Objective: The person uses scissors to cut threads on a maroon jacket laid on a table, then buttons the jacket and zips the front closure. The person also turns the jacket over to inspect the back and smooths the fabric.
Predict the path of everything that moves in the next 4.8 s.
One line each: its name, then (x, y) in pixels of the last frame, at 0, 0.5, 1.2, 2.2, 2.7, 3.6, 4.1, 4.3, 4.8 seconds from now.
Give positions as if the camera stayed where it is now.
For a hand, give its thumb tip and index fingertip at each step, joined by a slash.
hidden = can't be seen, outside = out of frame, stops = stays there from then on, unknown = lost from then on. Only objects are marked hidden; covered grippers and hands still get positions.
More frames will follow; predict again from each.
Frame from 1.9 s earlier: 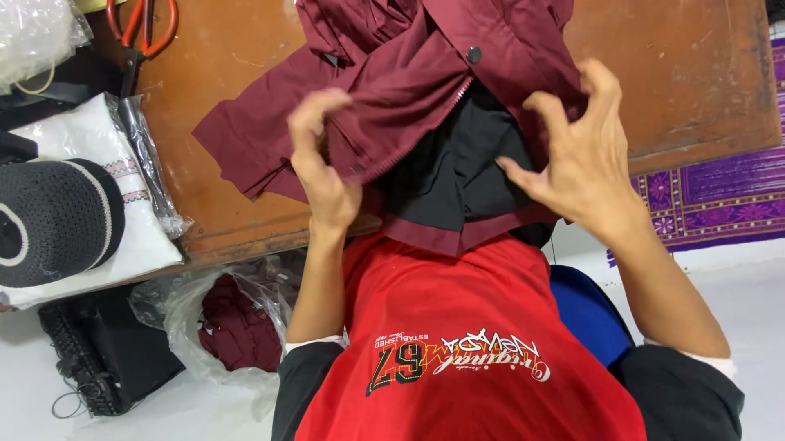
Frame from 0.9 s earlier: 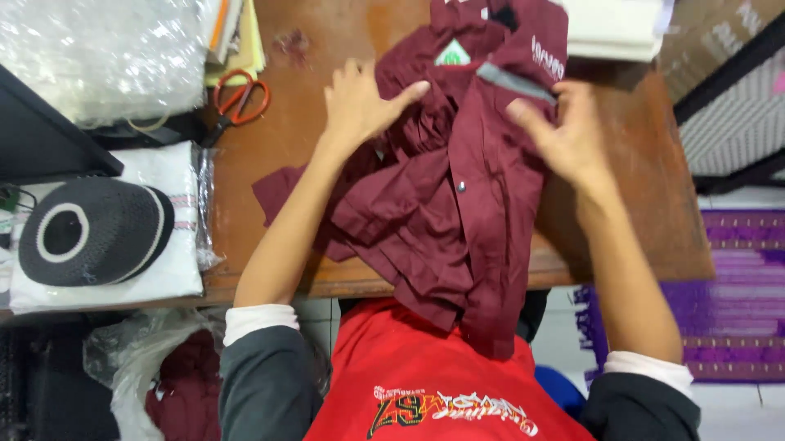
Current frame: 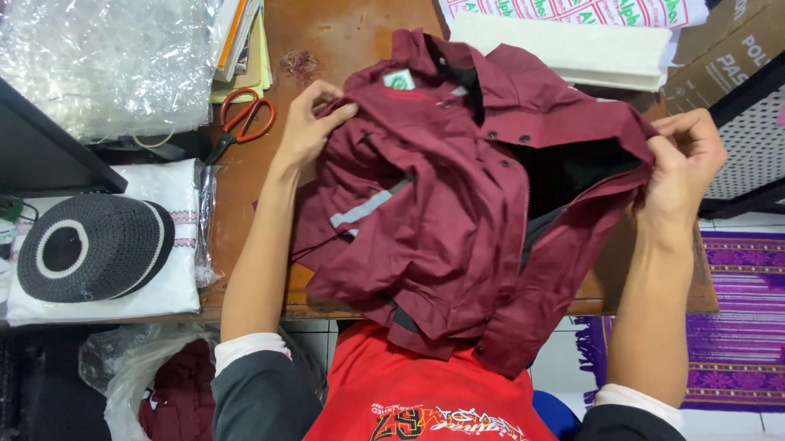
maroon jacket: (460, 202) (452, 201) (456, 167) (439, 171) (455, 164) (473, 210) (441, 192) (430, 183) (440, 202)
left hand: (355, 107)/(343, 103) (390, 87)/(401, 69) (412, 52)/(413, 47) (440, 8)/(445, 6) unknown
right hand: (646, 146)/(656, 140) (550, 171)/(544, 130) outside/(566, 6) (478, 41)/(479, 46) (537, 36)/(542, 42) (534, 260)/(588, 229) (503, 166)/(511, 157) (493, 151)/(513, 122) (490, 297)/(517, 280)

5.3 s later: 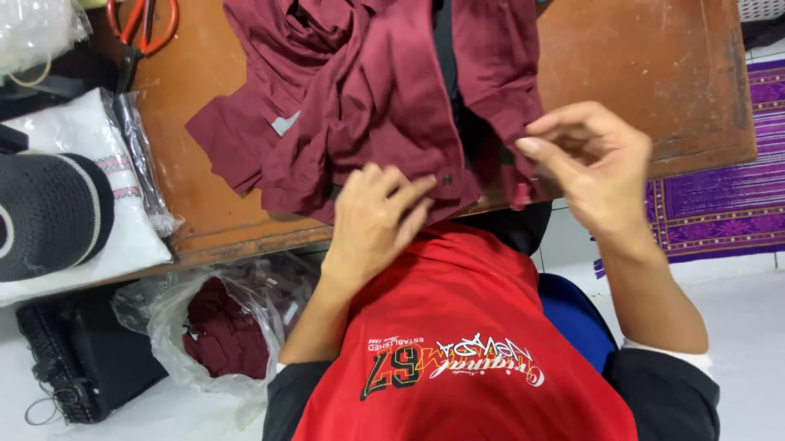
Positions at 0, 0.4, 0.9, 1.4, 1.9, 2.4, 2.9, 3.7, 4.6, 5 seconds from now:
maroon jacket: (399, 67) (393, 64) (393, 55) (384, 45) (390, 46) (391, 37) (396, 58) (397, 77) (393, 72) (394, 70)
left hand: (430, 196)/(437, 183) (462, 194)/(455, 170) (459, 184)/(462, 167) (457, 175)/(459, 156) (483, 140)/(469, 117) (468, 94)/(458, 97) (470, 101)/(460, 90) (469, 155)/(469, 142) (458, 188)/(463, 171) (460, 179)/(460, 167)
right hand: (521, 141)/(531, 122) (474, 145)/(471, 139) (465, 174)/(474, 151) (494, 154)/(493, 155) (492, 172)/(499, 182) (462, 180)/(475, 187) (469, 148)/(470, 145) (456, 199)/(462, 155) (490, 173)/(473, 178) (492, 173)/(479, 176)

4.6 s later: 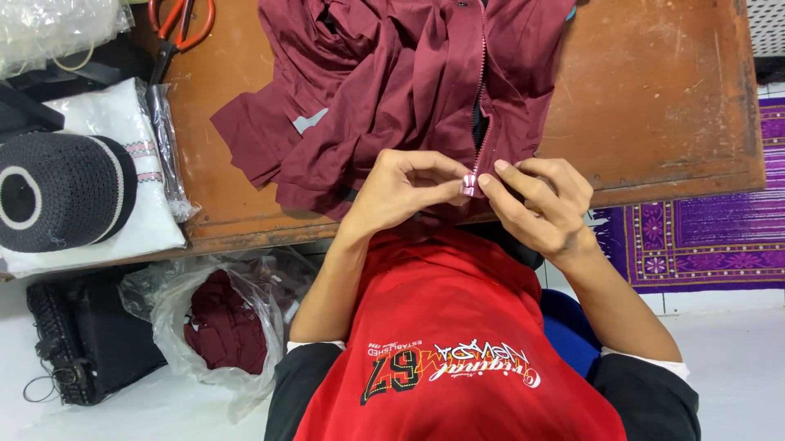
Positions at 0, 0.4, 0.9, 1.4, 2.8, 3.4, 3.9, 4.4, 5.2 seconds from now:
left hand: (465, 189)/(472, 173) (468, 180)/(469, 168) (477, 186)/(482, 175) (477, 160)/(481, 152) (473, 162)/(485, 152) (478, 179)/(483, 173) (454, 193)/(463, 176) (453, 191)/(456, 185) (432, 176)/(448, 168)
right hand: (497, 175)/(481, 179) (499, 175)/(487, 177) (499, 165)/(501, 161) (510, 156)/(511, 143) (497, 172)/(478, 182) (494, 178)/(479, 181) (497, 173)/(489, 177) (518, 161)/(505, 170) (479, 183)/(478, 188)

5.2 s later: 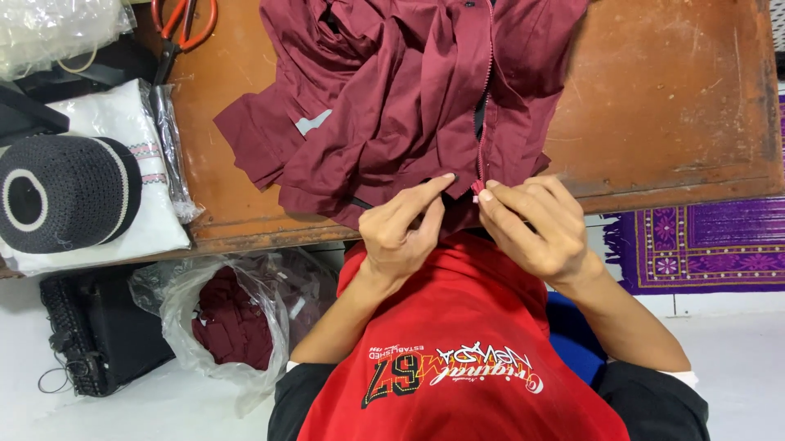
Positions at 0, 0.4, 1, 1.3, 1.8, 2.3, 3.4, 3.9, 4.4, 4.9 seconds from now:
left hand: (436, 184)/(452, 178) (463, 194)/(454, 160) (461, 180)/(446, 153) (467, 177)/(443, 146) (467, 176)/(441, 143) (467, 182)/(448, 155) (463, 173)/(458, 156) (467, 180)/(462, 165) (464, 184)/(460, 172) (460, 185)/(457, 167)
right hand: (484, 193)/(483, 199) (478, 193)/(482, 201) (499, 184)/(497, 193) (493, 192)/(492, 204) (489, 194)/(488, 205) (491, 194)/(487, 204) (472, 193)/(472, 191) (474, 198)/(483, 175) (479, 197)/(479, 192) (473, 205)/(465, 199)

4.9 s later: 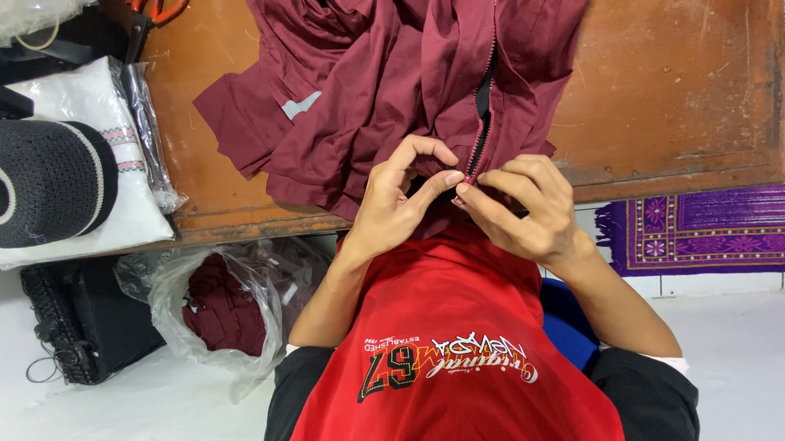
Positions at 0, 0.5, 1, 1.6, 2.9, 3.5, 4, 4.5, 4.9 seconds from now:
maroon jacket: (411, 67) (409, 68) (410, 67) (411, 66) (408, 44) (421, 67) (436, 76) (414, 71) (432, 89)
left hand: (457, 173)/(454, 154) (459, 173)/(462, 158) (460, 170)/(463, 157) (454, 177)/(457, 164) (463, 209)/(457, 187) (506, 278)/(514, 280) (499, 321)/(513, 322) (473, 313)/(511, 291) outside
right hand: (471, 194)/(462, 188) (477, 176)/(476, 174) (468, 193)/(468, 178) (461, 185)/(469, 177) (475, 169)/(463, 173) outside unknown

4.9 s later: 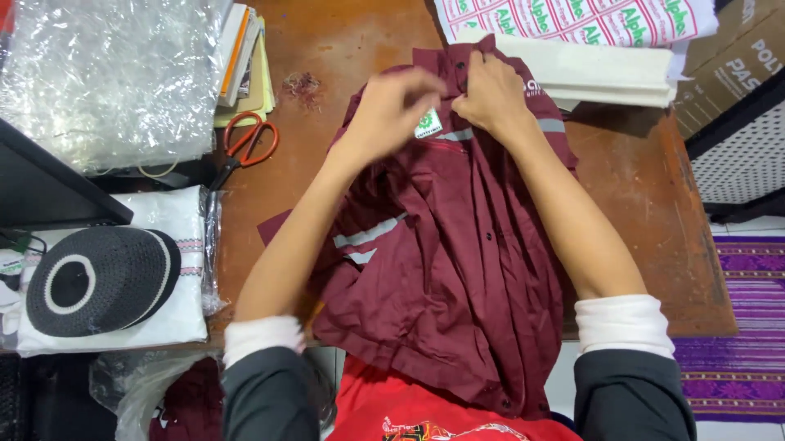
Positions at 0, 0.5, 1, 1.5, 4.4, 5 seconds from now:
maroon jacket: (448, 233) (453, 222) (450, 204) (456, 204) (456, 202) (455, 234)
left hand: (436, 104)/(448, 101) (458, 67)/(435, 65) (456, 42)/(457, 52) (475, 75)/(465, 60) (488, 64)/(459, 57) (478, 178)/(483, 155)
right hand: (464, 97)/(476, 72) (487, 82)/(493, 90) (467, 51)/(466, 19) (467, 67)/(470, 54) (487, 232)/(515, 214) (529, 217)/(543, 234)

